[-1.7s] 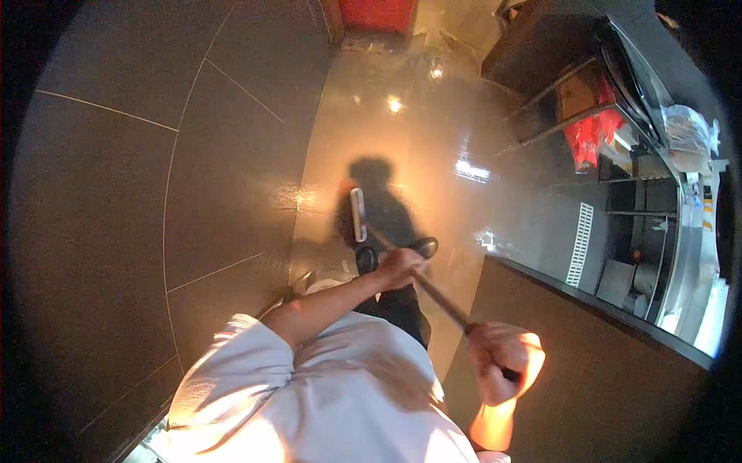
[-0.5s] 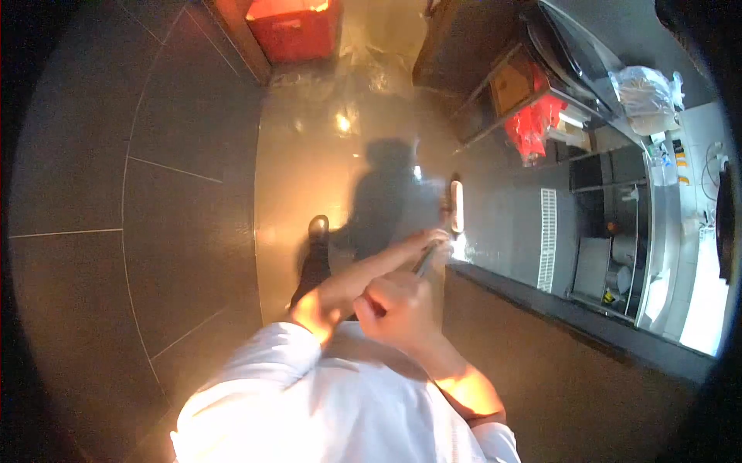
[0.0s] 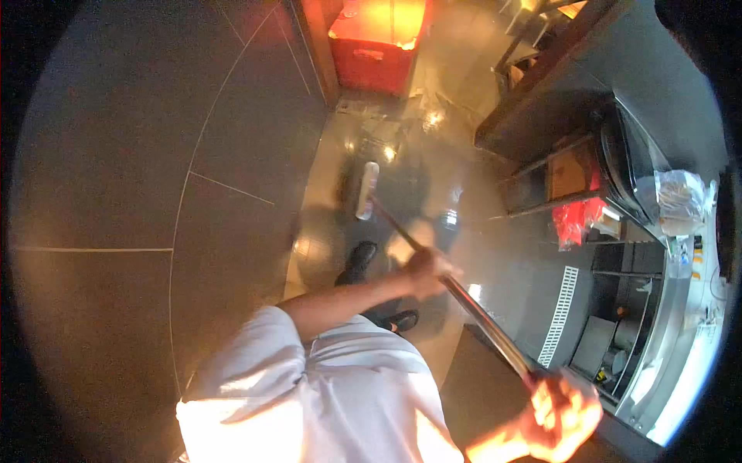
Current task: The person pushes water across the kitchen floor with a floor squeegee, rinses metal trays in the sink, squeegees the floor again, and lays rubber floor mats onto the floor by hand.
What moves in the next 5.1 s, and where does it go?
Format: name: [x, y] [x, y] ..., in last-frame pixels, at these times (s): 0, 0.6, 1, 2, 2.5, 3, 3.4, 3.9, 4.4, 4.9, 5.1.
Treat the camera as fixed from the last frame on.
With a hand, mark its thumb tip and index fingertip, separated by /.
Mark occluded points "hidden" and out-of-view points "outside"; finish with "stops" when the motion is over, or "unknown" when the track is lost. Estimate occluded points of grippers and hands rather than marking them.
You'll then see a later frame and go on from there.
long-handled floor squeegee: [417, 251] [385, 133] [346, 125] [431, 194] [348, 261] [452, 350] [438, 391] [430, 366] [556, 329] [609, 323] [594, 335]
left hand: [449, 282]/[447, 278] [426, 183]/[428, 179] [365, 151]/[363, 148] [466, 257]/[461, 254] [361, 261]/[350, 263] [461, 339]/[461, 337] [448, 390]/[447, 384] [422, 338]/[411, 338] [535, 315]/[526, 316] [582, 327]/[579, 324] [562, 339]/[559, 335]
right hand: [568, 405]/[553, 414] [585, 199]/[556, 246] [385, 144]/[380, 163] [603, 312]/[575, 343] [393, 307]/[394, 318] [428, 419]/[434, 431] outside [470, 434]/[474, 442] [582, 351]/[579, 358] [631, 330]/[631, 337] [620, 359]/[620, 368]

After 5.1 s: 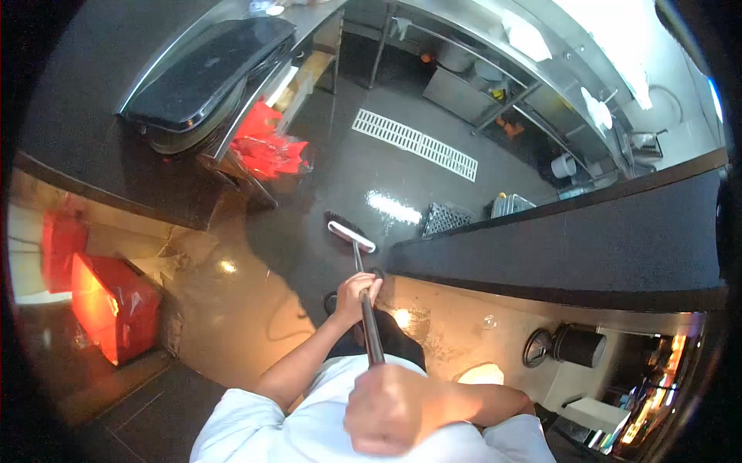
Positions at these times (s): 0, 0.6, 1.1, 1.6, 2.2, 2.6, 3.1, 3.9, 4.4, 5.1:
long-handled floor squeegee: [363, 292] [392, 203] [386, 197] [382, 146] [398, 59] [382, 90] [443, 60] [461, 79] [474, 122] [487, 131]
left hand: [381, 282]/[375, 284] [397, 208]/[394, 208] [379, 213]/[361, 225] [382, 169]/[372, 179] [397, 96]/[387, 102] [378, 120]/[369, 124] [446, 94]/[435, 98] [462, 109]/[453, 113] [476, 165]/[463, 165] [475, 168]/[465, 168]
right hand: [353, 416]/[377, 410] [351, 271]/[365, 271] [507, 161]/[526, 183] [440, 99]/[460, 106] [382, 16]/[398, 17] [454, 70]/[457, 76] [494, 33]/[508, 41] [491, 66]/[504, 68] [537, 99]/[554, 110] [541, 123]/[555, 138]

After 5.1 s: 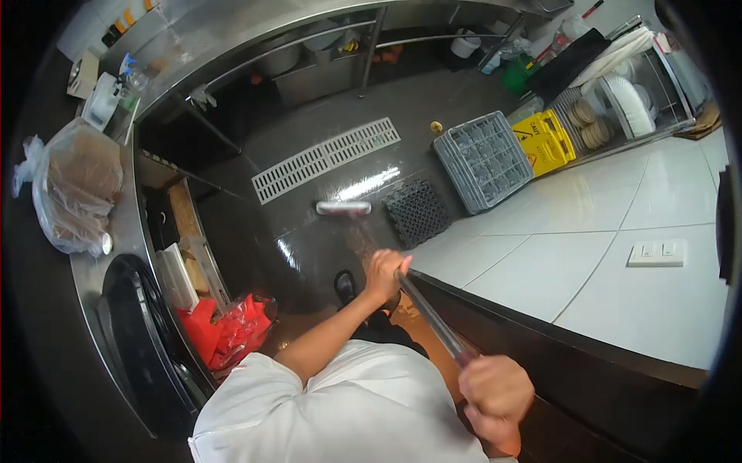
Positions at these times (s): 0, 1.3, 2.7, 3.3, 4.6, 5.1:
long-handled floor squeegee: [397, 273] [399, 212] [473, 151] [550, 156] [566, 182] [544, 186]
left hand: [409, 257]/[399, 266] [408, 216]/[396, 214] [527, 184]/[488, 180] [577, 170]/[555, 160] [570, 194]/[573, 174] [520, 199]/[520, 186]
right hand: [468, 412]/[494, 404] [454, 277]/[454, 298] [476, 434]/[484, 429] [505, 387]/[533, 403] [410, 370]/[420, 376] [414, 370]/[418, 375]

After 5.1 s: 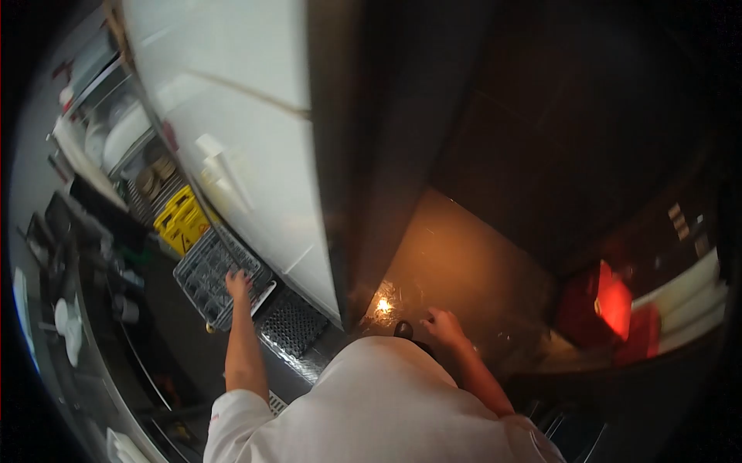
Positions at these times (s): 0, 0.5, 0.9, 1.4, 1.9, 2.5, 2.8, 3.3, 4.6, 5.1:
left hand: [241, 270]/[230, 269] [281, 349]/[280, 349] [337, 381]/[343, 382] [329, 336]/[322, 335] [352, 331]/[343, 323] [410, 447]/[409, 446] outside/[398, 462] outside [164, 416]/[170, 413] [140, 393]/[145, 392]
right hand: [423, 323]/[427, 315] [435, 327]/[436, 322] [465, 334]/[464, 336] [476, 299]/[474, 296] [441, 277]/[435, 275] [391, 343]/[385, 343] [387, 366]/[380, 366] [303, 385]/[298, 384] [152, 326]/[154, 327] [122, 305]/[123, 307]

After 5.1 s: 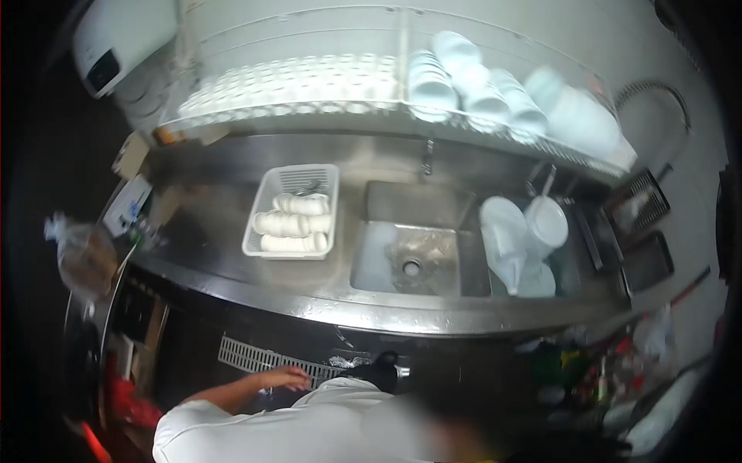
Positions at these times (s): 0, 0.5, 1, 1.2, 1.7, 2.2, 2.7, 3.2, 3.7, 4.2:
left hand: [306, 382]/[309, 382] [423, 320]/[423, 323] [453, 281]/[452, 285] [459, 302]/[459, 305] [496, 346]/[491, 349] [486, 343]/[480, 345] [450, 376]/[447, 379] [446, 422]/[445, 428] [482, 410]/[473, 415] [465, 417]/[460, 421]
right hand: [437, 428]/[436, 425] [513, 374]/[512, 371] [573, 308]/[572, 308] [602, 258]/[601, 255] [595, 253]/[595, 251] [598, 256]/[598, 254] [593, 254]/[593, 255] [594, 252]/[592, 250] [562, 253]/[560, 245] [422, 302]/[411, 294]

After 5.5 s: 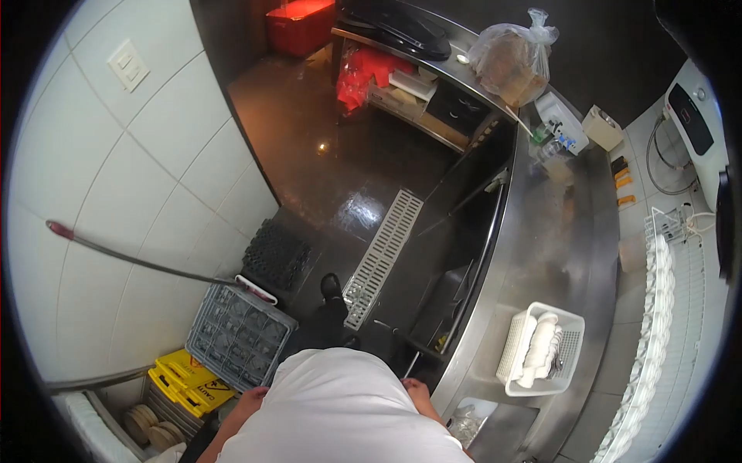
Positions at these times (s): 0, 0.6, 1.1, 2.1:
left hand: [270, 397]/[274, 393] [292, 313]/[291, 307] [340, 279]/[334, 283] [367, 282]/[363, 290]
right hand: [404, 382]/[402, 380] [422, 310]/[421, 312] [449, 239]/[448, 244] [396, 120]/[395, 115]

